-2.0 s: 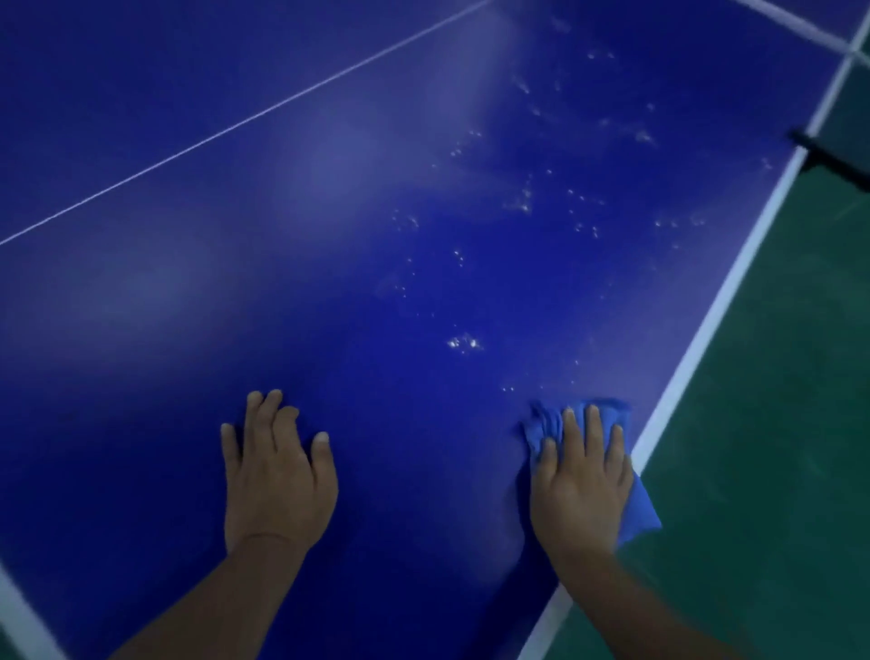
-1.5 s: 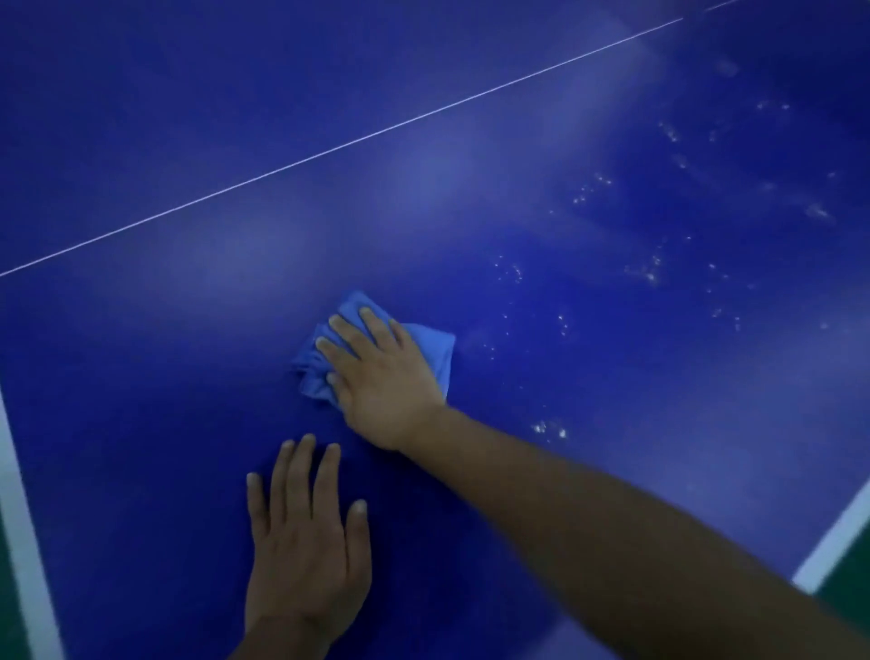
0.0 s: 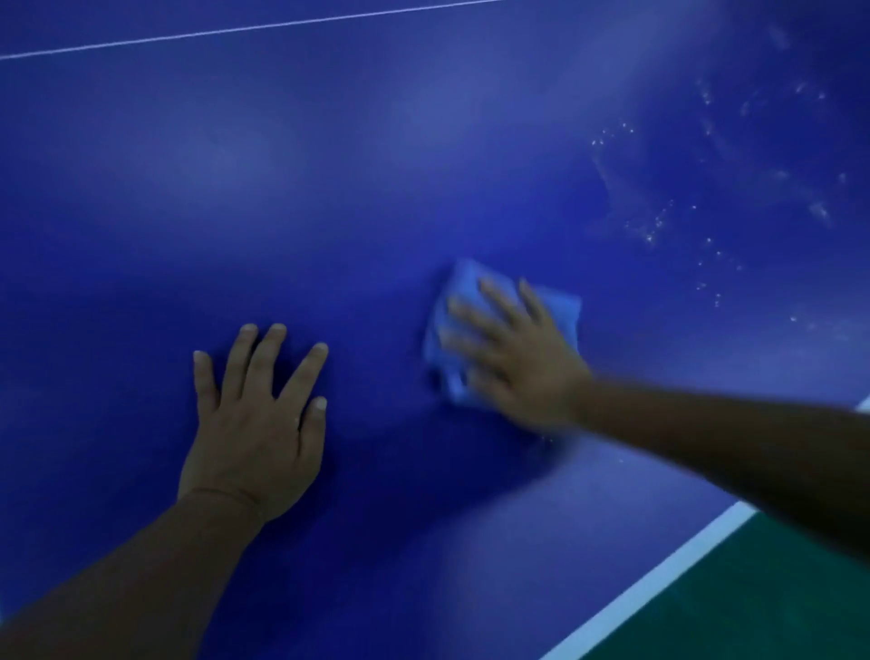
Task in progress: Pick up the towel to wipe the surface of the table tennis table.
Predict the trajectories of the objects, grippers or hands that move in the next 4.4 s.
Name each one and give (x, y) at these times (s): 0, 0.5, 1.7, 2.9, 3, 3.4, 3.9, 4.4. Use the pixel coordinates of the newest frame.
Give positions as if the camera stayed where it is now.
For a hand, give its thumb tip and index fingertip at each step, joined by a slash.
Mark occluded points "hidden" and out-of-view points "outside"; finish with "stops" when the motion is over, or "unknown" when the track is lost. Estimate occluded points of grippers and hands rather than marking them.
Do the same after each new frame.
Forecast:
blue towel: (499, 332) (541, 311) (535, 532) (592, 500) (634, 489) (502, 583) (569, 529) (590, 363)
left hand: (316, 395)/(310, 346) (316, 397)/(310, 346) (318, 395)/(311, 343) (338, 430)/(338, 378) (337, 428)/(336, 379) (336, 422)/(337, 380) (335, 426)/(336, 382) (348, 435)/(324, 384)
right hand: (469, 366)/(446, 328) (492, 317)/(494, 274) (486, 547)/(490, 489) (560, 501)/(560, 457) (606, 463)/(616, 427) (475, 619)/(449, 565) (519, 542)/(521, 486) (549, 361)/(552, 322)

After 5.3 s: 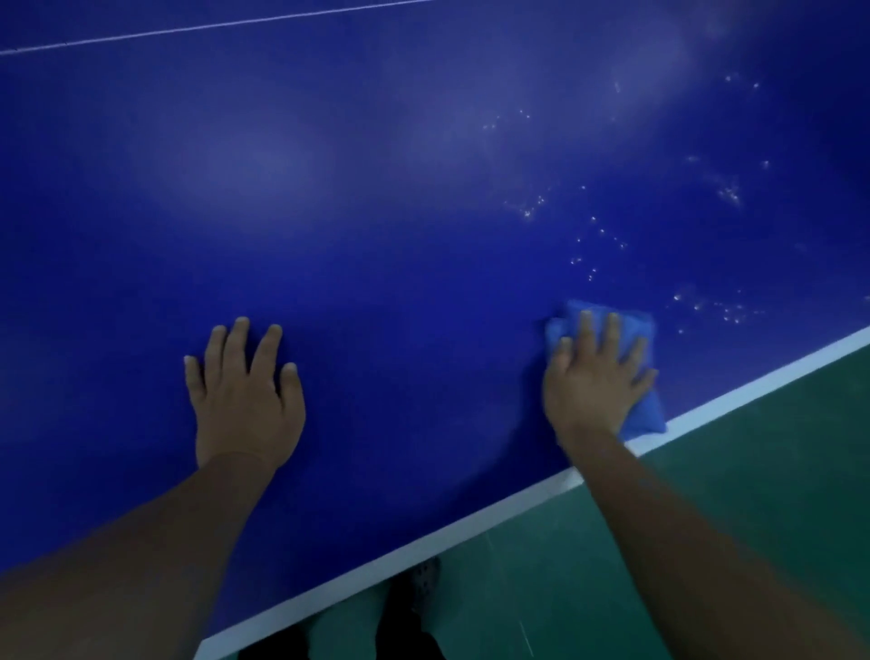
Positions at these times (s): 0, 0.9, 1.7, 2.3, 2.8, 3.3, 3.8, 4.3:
blue towel: (606, 365) (418, 229) (414, 38) (362, 37) (438, 35) (530, 25) (500, 13) (461, 18)
left hand: (282, 364)/(265, 327) (280, 337)/(262, 320) (297, 181)/(266, 176) (295, 185)/(263, 186) (298, 182)/(265, 187) (298, 176)/(265, 177) stops
right hand: (568, 341)/(586, 314) (397, 261)/(372, 239) (378, 38)/(383, 16) (324, 30)/(327, 4) (399, 23)/outside (501, 2)/outside outside (425, 22)/(418, 5)

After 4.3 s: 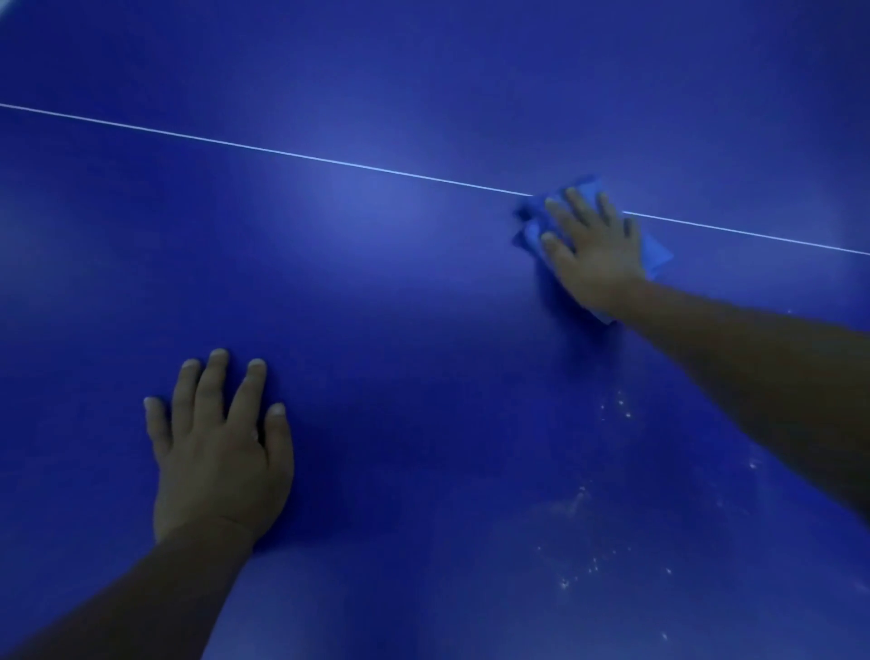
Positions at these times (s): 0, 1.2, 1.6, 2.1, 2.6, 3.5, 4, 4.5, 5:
blue towel: (591, 245) (538, 292) (562, 250) (581, 405) (587, 654) outside outside outside outside
left hand: (274, 407)/(249, 362) (264, 410)/(244, 370) (271, 407)/(245, 365) (277, 500)/(256, 424) outside/(313, 657) outside outside outside outside
right hand: (542, 237)/(546, 204) (507, 318)/(485, 280) (517, 248)/(515, 209) (528, 421)/(513, 366) outside/(507, 631) outside outside outside outside

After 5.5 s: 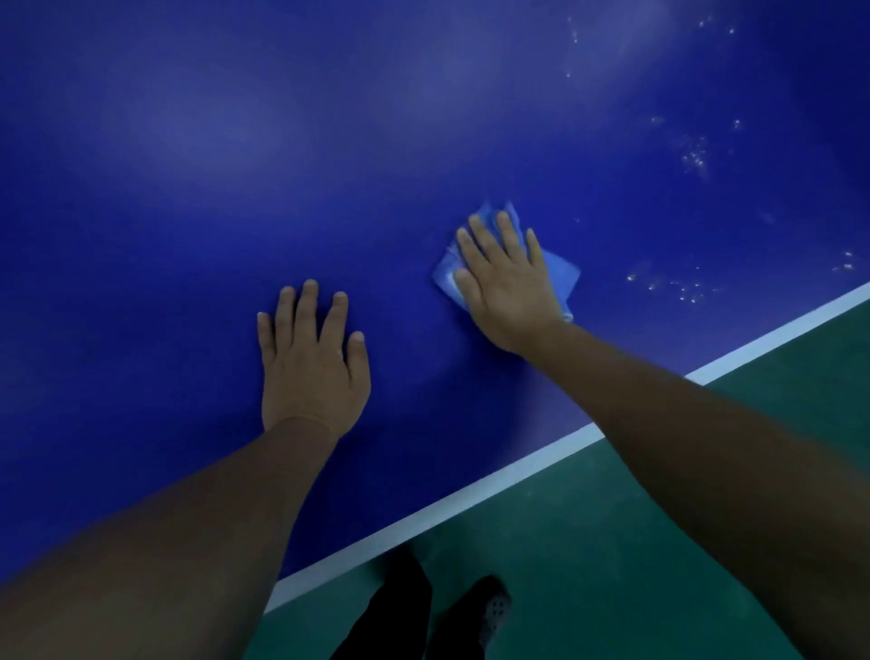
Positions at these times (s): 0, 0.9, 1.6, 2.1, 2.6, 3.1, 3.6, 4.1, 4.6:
blue towel: (506, 268) (558, 373) (569, 351) (540, 201) (449, 13) outside outside outside outside
left hand: (351, 331)/(331, 291) (351, 333)/(330, 293) (353, 335)/(329, 297) (382, 246)/(348, 227) (386, 126)/(353, 111) (386, 126)/(358, 115) (383, 106)/(354, 123) (385, 126)/(355, 122) (383, 127)/(353, 120)
right hand: (463, 270)/(469, 235) (516, 374)/(509, 331) (535, 377)/(517, 339) (518, 230)/(486, 216) (425, 29)/(396, 21) outside outside outside outside

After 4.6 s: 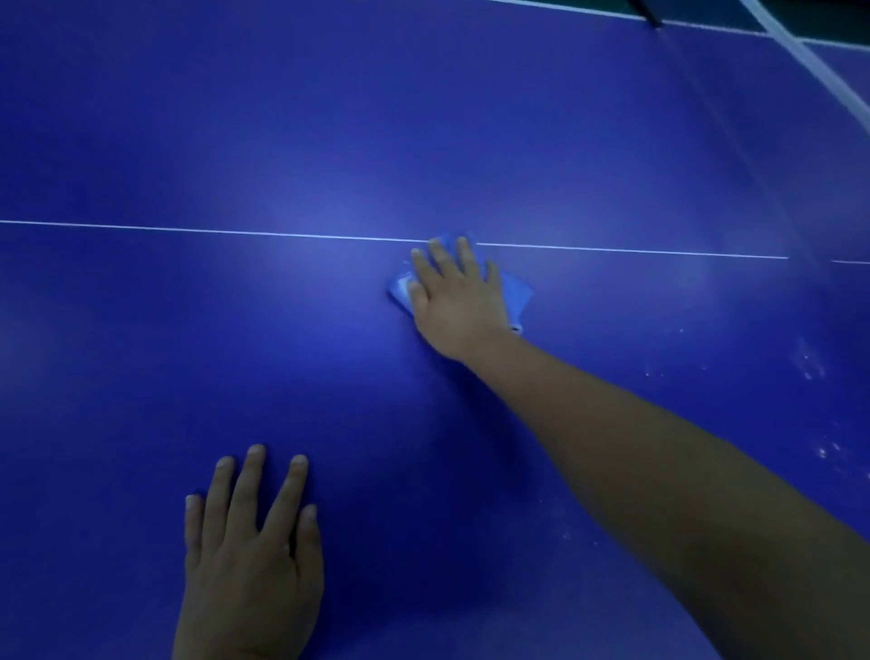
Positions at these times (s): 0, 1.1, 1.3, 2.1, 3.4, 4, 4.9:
blue towel: (459, 290) (528, 529) (593, 387) outside outside outside outside
left hand: (308, 508)/(293, 461) (309, 512)/(292, 456) (310, 513)/(292, 454) outside outside outside outside
right hand: (418, 280)/(422, 249) (490, 566)/(454, 517) (554, 383)/(548, 340) outside outside outside outside

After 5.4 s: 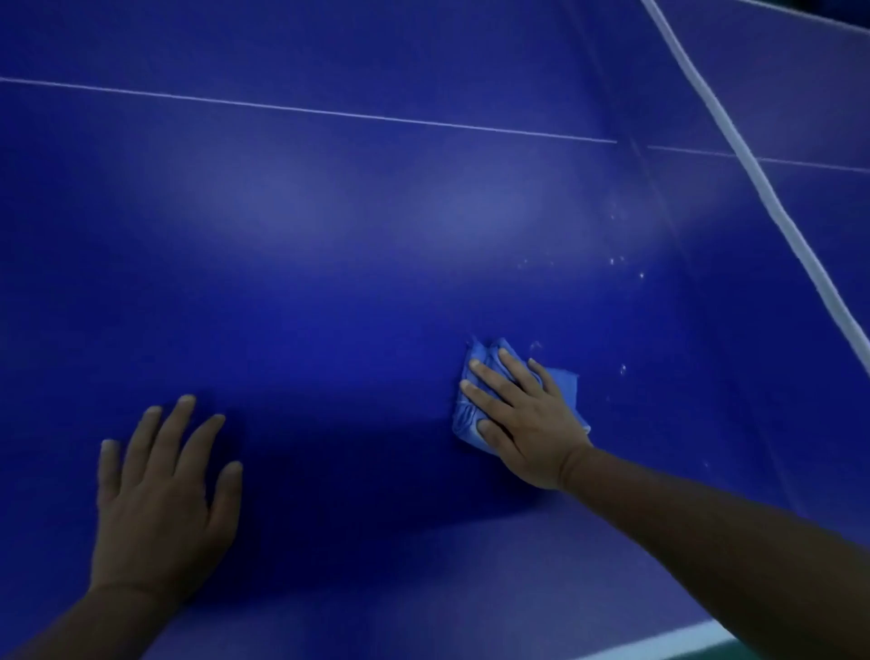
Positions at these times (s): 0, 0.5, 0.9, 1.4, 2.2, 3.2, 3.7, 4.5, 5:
blue towel: (515, 400) (503, 235) (500, 246) (502, 184) (484, 160) (581, 265) (537, 330) (590, 312) (609, 401)
left hand: (233, 468)/(213, 429) (408, 276)/(365, 246) (415, 275)/(384, 248) (411, 277)/(381, 255) (404, 284)/(379, 260) (412, 273)/(382, 254) (409, 275)/(384, 251) (420, 383)/(397, 339) (435, 510)/(423, 456)
right hand: (481, 414)/(468, 381) (477, 241)/(457, 222) (476, 266)/(454, 246) (472, 181)/(468, 162) (458, 147)/(460, 128) (560, 286)/(537, 269) (519, 355)/(489, 334) (556, 315)/(545, 284) (570, 391)/(569, 355)

